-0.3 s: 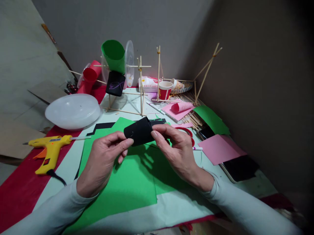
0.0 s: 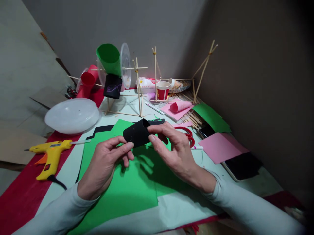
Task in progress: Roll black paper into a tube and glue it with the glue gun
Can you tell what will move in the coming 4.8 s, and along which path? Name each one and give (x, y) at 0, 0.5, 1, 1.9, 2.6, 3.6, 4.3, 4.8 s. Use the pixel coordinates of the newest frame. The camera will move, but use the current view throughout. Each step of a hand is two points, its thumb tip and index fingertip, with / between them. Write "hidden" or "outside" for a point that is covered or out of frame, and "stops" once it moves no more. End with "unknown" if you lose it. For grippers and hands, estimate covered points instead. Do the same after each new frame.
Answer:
black paper sheet: (137, 133) (138, 134) (140, 130) (137, 135) (138, 135) (140, 137) (138, 143) (134, 134)
left hand: (137, 144)/(131, 147) (139, 147)/(136, 148) (137, 141)/(136, 147) (136, 141)/(135, 138) (140, 142)/(136, 142) (134, 141)/(124, 135) (138, 151)/(144, 150) (123, 136)/(121, 133)
right hand: (149, 136)/(144, 134) (148, 136)/(144, 136) (152, 128)/(153, 126) (152, 132)/(145, 128) (151, 132)/(143, 129) (147, 144)/(140, 144) (143, 145)/(141, 140) (153, 127)/(153, 128)

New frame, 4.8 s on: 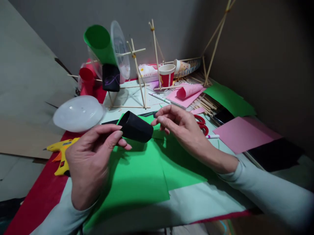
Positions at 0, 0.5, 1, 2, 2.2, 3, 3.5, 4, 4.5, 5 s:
black paper sheet: (136, 127) (135, 123) (136, 124) (137, 125) (136, 126) (134, 140) (137, 135) (138, 137) (139, 137) (137, 131)
left hand: (123, 130)/(122, 128) (122, 127)/(116, 124) (122, 130)/(117, 127) (125, 130)/(118, 130) (124, 129)/(119, 130) (128, 140)/(134, 145) (133, 142)/(143, 145) (136, 146)/(142, 145) (136, 145)/(143, 145) (124, 133)/(122, 135)
right hand: (157, 118)/(157, 118) (142, 137)/(148, 135) (144, 130)/(153, 139) (147, 133)/(152, 142) (145, 134)/(150, 144) (149, 149)/(156, 158) (135, 153)/(135, 141) (140, 148)/(141, 113) (145, 139)/(143, 112) (159, 114)/(159, 107)

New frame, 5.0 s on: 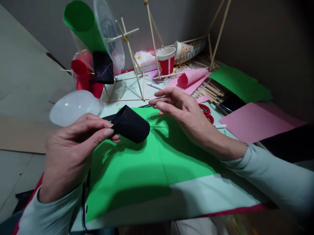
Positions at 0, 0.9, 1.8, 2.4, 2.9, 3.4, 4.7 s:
black paper sheet: (130, 125) (126, 115) (129, 114) (128, 118) (131, 115) (141, 105) (112, 107)
left hand: (116, 127)/(114, 129) (106, 125)/(107, 118) (117, 121)/(111, 120) (110, 135)/(110, 131) (103, 126)/(88, 110) (139, 131)/(138, 124) (106, 119)/(107, 108)
right hand: (155, 103)/(155, 97) (139, 133)/(136, 121) (145, 130)/(146, 135) (145, 131)/(142, 139) (136, 133)/(141, 143) (139, 126)/(139, 133) (121, 166)/(118, 168)

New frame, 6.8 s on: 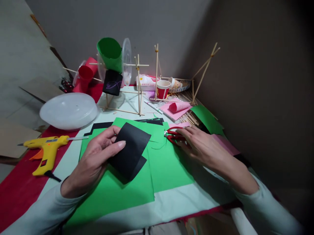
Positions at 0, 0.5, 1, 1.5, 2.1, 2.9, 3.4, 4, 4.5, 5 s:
black paper sheet: (130, 150) (128, 149) (125, 146) (126, 146) (129, 147) (128, 146) (128, 146) (124, 160) (123, 159) (122, 161)
red-handled scissors: (174, 135) (173, 138) (188, 131) (169, 148) (171, 151) (171, 151) (171, 149) (166, 142) (164, 140) (167, 139)
left hand: (130, 140)/(127, 136) (130, 141)/(129, 131) (126, 134)/(121, 132) (126, 133)/(125, 128) (129, 136)/(129, 131) (129, 136)/(126, 130) (128, 135)/(125, 130) (127, 152)/(124, 151) (126, 151)/(119, 153) (129, 149)/(122, 149)
right hand: (177, 140)/(171, 135) (178, 138)/(174, 134) (176, 134)/(174, 117) (167, 160)/(159, 152) (160, 166)/(162, 155) (159, 158)/(164, 156) (160, 156)/(163, 156) (165, 144)/(166, 139) (169, 144)/(164, 136) (138, 150)/(135, 147)

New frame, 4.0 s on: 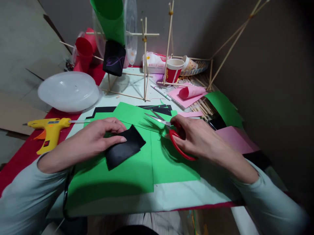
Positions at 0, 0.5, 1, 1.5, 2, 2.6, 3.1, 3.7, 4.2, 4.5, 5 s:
black paper sheet: (125, 147) (125, 146) (123, 148) (124, 139) (126, 140) (125, 142) (136, 125) (135, 135) (138, 128) (139, 123) (141, 123)
left hand: (128, 140)/(126, 138) (128, 138)/(120, 139) (131, 137)/(124, 136) (130, 124)/(120, 119) (132, 126)/(127, 120) (127, 120)/(128, 126) (143, 137)/(136, 140) (144, 143)/(143, 126) (145, 147)/(141, 142) (148, 143)/(140, 141) (145, 139)/(140, 134)
right hand: (172, 133)/(173, 128) (176, 133)/(171, 125) (141, 138)/(138, 134) (144, 126)/(150, 123) (140, 132)/(145, 129) (139, 134)/(142, 131) (152, 119)/(158, 113) (148, 124)/(152, 121) (151, 119)/(154, 117) (154, 115)/(159, 113) (156, 114)/(162, 110)

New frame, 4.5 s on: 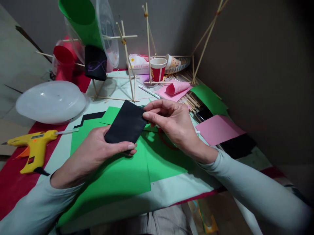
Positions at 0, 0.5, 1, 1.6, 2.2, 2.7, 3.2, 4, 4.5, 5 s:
black paper sheet: (127, 124) (128, 124) (116, 151) (114, 147) (109, 144) (109, 145) (114, 149) (115, 148) (119, 148) (118, 149)
red-handled scissors: (164, 136) (164, 136) (164, 136) (162, 127) (170, 112) (165, 140) (165, 145) (163, 142) stops
left hand: (139, 143)/(131, 142) (134, 139)/(130, 135) (126, 128)/(118, 138) (121, 128)/(118, 133) (116, 124)/(113, 131) (117, 125)/(115, 134) (122, 129)/(121, 137) (122, 130)/(117, 137) (125, 131)/(123, 131) (124, 130)/(122, 135)
right hand: (139, 114)/(145, 111) (141, 113)/(147, 109) (128, 132)/(134, 128) (159, 125)/(159, 123) (165, 126)/(164, 110) (146, 157)/(157, 145) (143, 167)/(155, 151) (147, 155)/(158, 143) (148, 157)/(166, 149) (146, 156)/(166, 152)

